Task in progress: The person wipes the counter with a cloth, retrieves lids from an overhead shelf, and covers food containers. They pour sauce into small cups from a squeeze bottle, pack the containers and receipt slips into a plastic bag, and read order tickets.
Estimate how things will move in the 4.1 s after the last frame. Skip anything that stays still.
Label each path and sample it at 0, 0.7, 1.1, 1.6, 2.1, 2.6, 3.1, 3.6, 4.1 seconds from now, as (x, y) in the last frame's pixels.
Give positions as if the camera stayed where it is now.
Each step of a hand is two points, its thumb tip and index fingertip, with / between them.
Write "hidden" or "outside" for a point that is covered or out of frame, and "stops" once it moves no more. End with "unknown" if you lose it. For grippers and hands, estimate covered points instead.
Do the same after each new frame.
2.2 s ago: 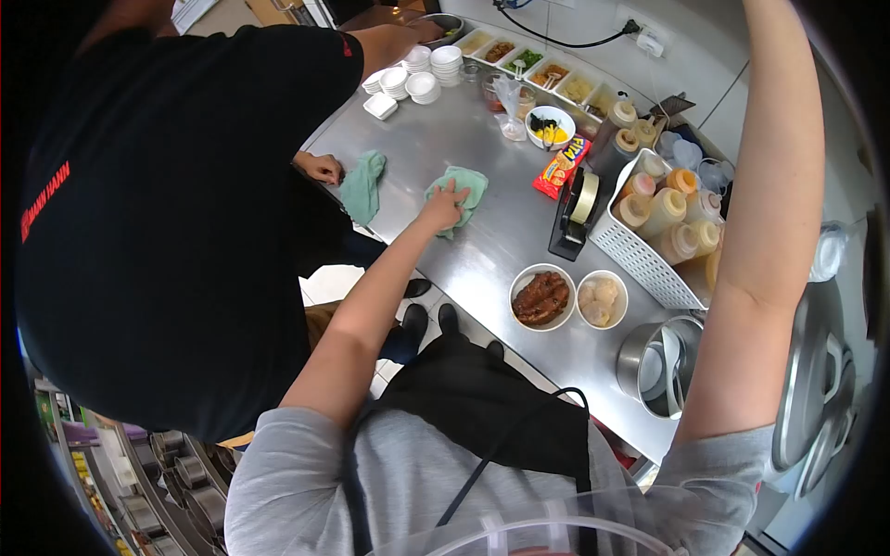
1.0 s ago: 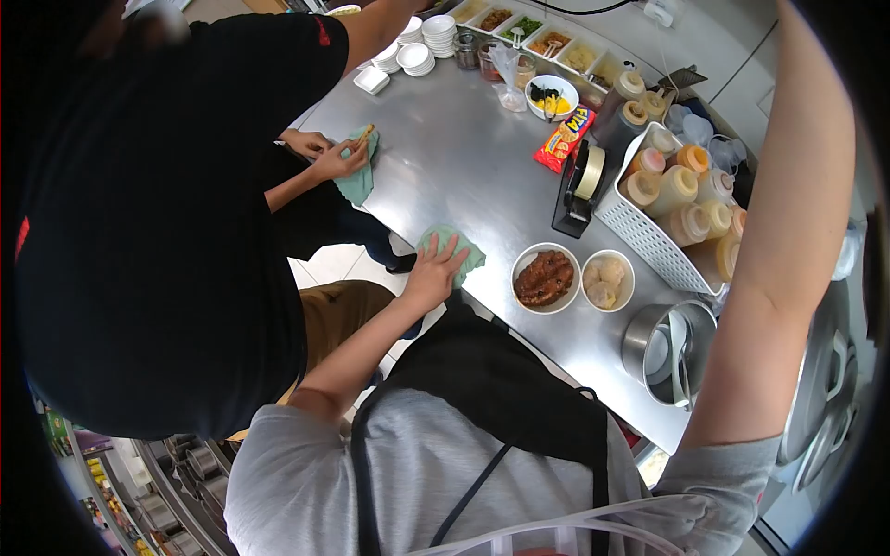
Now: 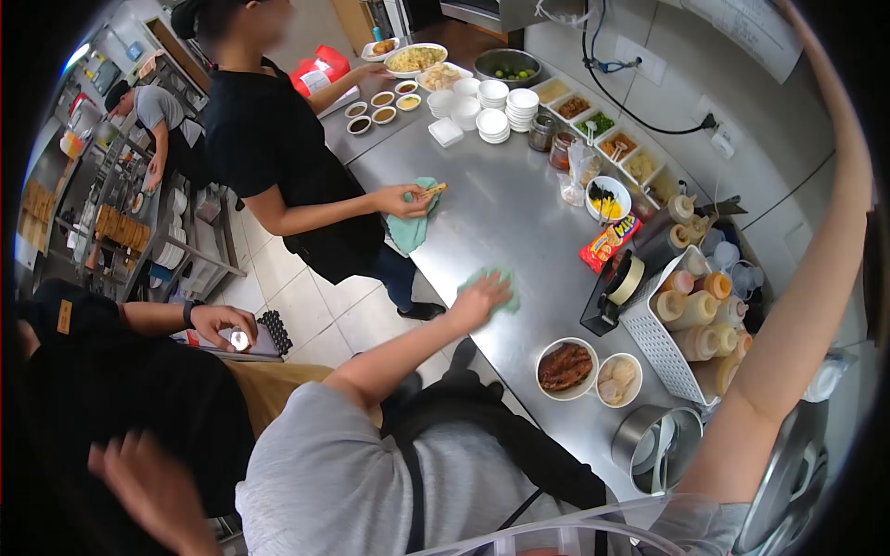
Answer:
green wiping cloth: (492, 293) (452, 218) stops
left hand: (490, 305)/(511, 293) (491, 196)/(501, 189) outside outside outside outside outside outside outside

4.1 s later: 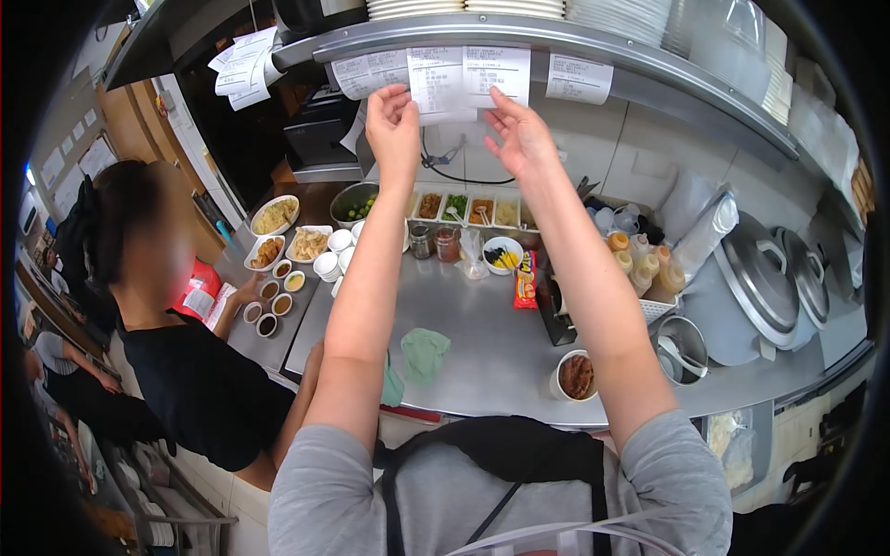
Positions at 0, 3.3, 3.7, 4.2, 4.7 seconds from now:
long printed order ticket: (439, 83) (497, 76) hidden hidden hidden
printed order ticket: (496, 76) (536, 80) hidden hidden hidden
left hand: (413, 103)/(402, 90) (649, 207)/(654, 191) (790, 155)/(798, 143) (809, 146)/(809, 132) (809, 100)/(803, 93)

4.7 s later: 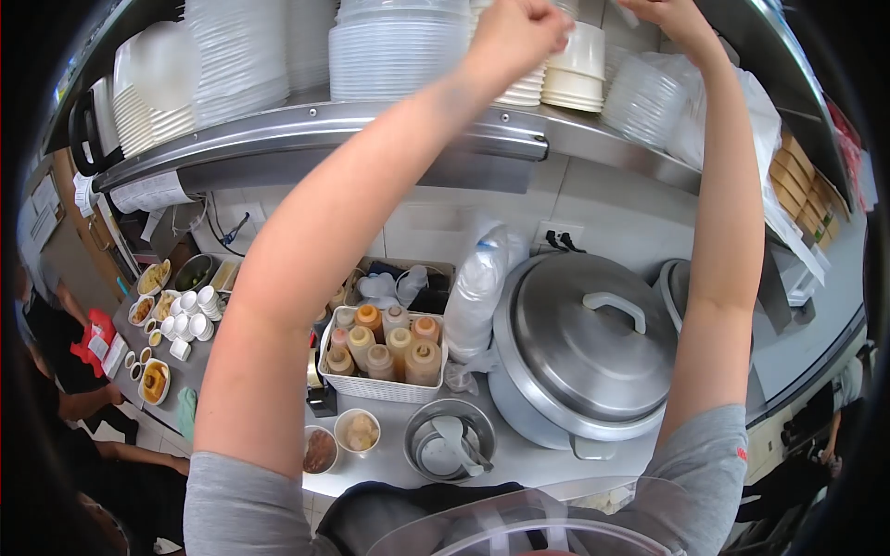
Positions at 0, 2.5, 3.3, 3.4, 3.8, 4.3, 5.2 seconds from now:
large clear plastic lid: hidden (542, 93) (581, 101) (581, 103) (588, 106) (557, 125) (220, 441)
left hand: (575, 26)/(571, 24) (584, 42)/(592, 45) (604, 49)/(610, 54) (607, 52)/(615, 55) (624, 61)/(640, 57) (601, 2)/(579, 38) (202, 383)/(217, 398)
right hand: outside (659, 73)/(668, 75) (645, 56)/(646, 52) (651, 50)/(654, 48) (666, 52)/(670, 55) (644, 23)/(668, 20) (258, 399)/(254, 395)

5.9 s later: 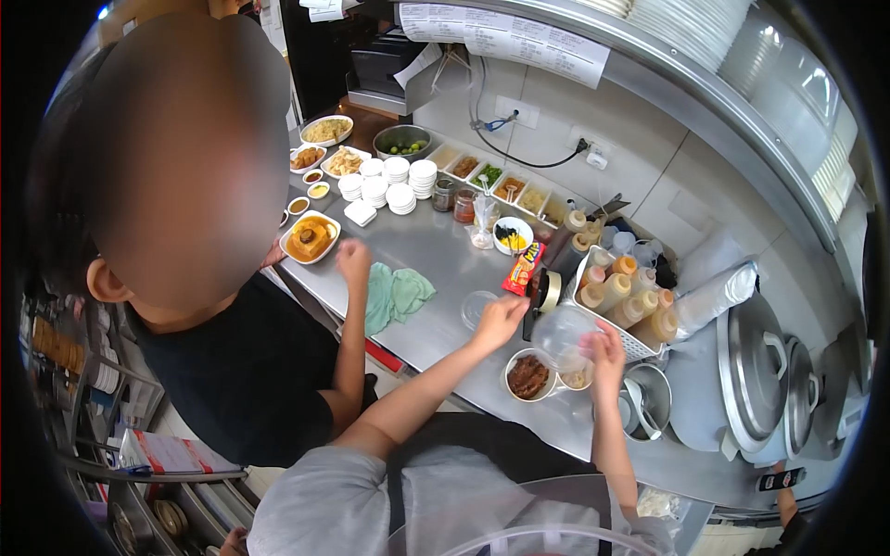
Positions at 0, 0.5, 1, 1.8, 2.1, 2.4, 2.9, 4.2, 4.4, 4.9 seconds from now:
large clear plastic lid: (566, 338) (551, 381) (501, 363) stops
small clear plastic lid: (481, 310) (481, 310) (481, 310) (481, 310) (481, 310) (481, 310) (481, 310) (575, 363) stops
white paper bowl of brown meat: (528, 375) (523, 372) (501, 365) stops
left hand: (526, 305)/(526, 300) (508, 355)/(514, 350) (489, 344)/(489, 339) (500, 331)/(502, 332) (504, 332)/(505, 331) (509, 333)/(507, 334) (477, 297)/(470, 289) (578, 337)/(573, 342) (577, 336)/(570, 339) (553, 337)/(545, 336)
right hand: (596, 335)/(596, 323) (578, 372)/(579, 366) (522, 352)/(524, 348) (527, 350)/(524, 348) (526, 347)/(521, 348) (525, 346)/(521, 347) (527, 356)/(533, 345) (599, 354)/(598, 349) (593, 355)/(589, 353) (582, 329)/(583, 322)

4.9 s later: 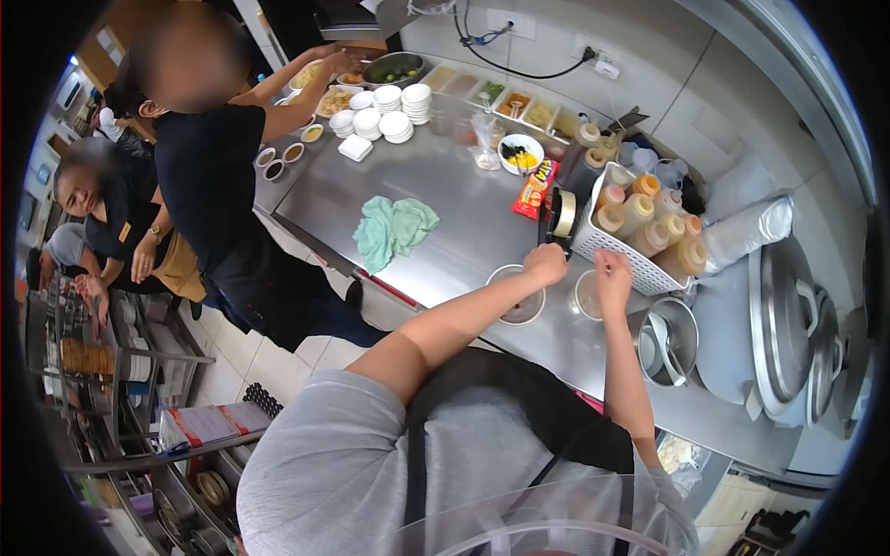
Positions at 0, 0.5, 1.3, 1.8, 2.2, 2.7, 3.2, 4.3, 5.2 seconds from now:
strip of clear tape: hidden hidden (551, 359) (604, 335) (594, 304) stops
strip of clear tape: hidden hidden hidden hidden hidden hidden (557, 241) (509, 297) (525, 298)
left hand: (569, 265)/(560, 263) (556, 263)/(550, 262) (554, 251)/(551, 252) (590, 249)/(587, 250) (592, 277)/(591, 275) (570, 273)/(570, 274) (544, 246)/(546, 253) (490, 267)/(491, 270) (520, 277)/(514, 274)
right hand: (600, 256)/(602, 248) (572, 287)/(567, 287) (554, 358)/(554, 356) (598, 353)/(602, 359) (585, 332)/(593, 338) (585, 349)/(595, 350) (556, 238)/(552, 237) (526, 331)/(537, 331) (653, 169)/(653, 170)

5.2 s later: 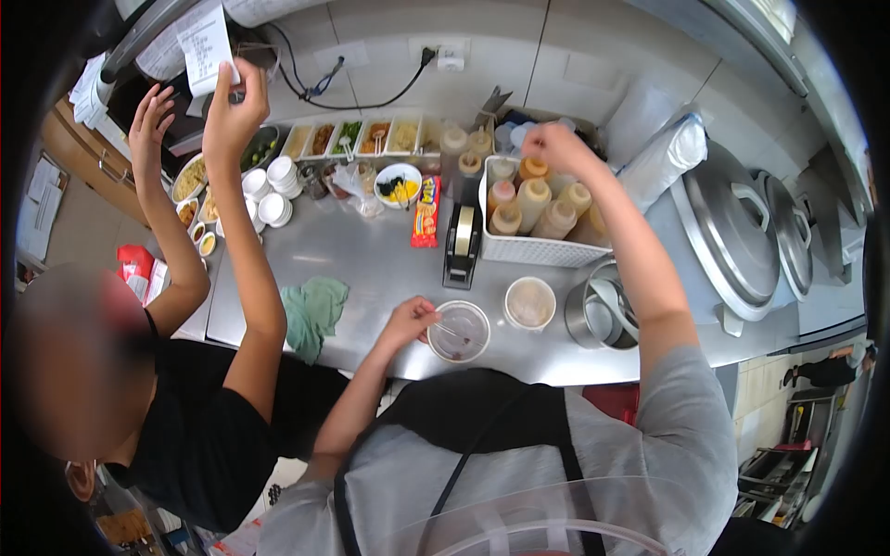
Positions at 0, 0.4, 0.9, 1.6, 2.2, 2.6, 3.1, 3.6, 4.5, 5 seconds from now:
strip of clear tape: (453, 332) (472, 325) stops
small clear sauce cup: hidden (554, 140) (506, 127) (446, 208) (402, 271) (406, 284) (419, 256) (399, 274) (438, 259) (439, 251)
small clear sauce cup: hidden hidden (504, 167) (458, 252) (401, 262) (396, 249) (396, 249) (396, 249) (396, 249) hidden
squeeze bottle of brown sauce: (555, 220) (555, 220) (555, 220) (555, 220) (555, 220) (555, 220) (555, 220) (555, 220) (564, 218) (513, 218)
left hand: (439, 316)/(434, 314) (406, 296)/(406, 292) (497, 142)/(490, 117) (442, 212)/(436, 188) (385, 271)/(382, 271) (392, 283)/(390, 280) (402, 275)/(407, 257) (375, 279)/(387, 267) (412, 259)/(427, 246) (404, 253)/(423, 238)
right hand: (530, 153)/(531, 152) (553, 123)/(558, 108) (516, 140)/(508, 111) (456, 207)/(456, 192) (411, 264)/(416, 261) (419, 274)/(419, 268) (427, 261)/(423, 236) (583, 217)/(590, 201) (569, 230)/(572, 184) (523, 242)/(521, 189)

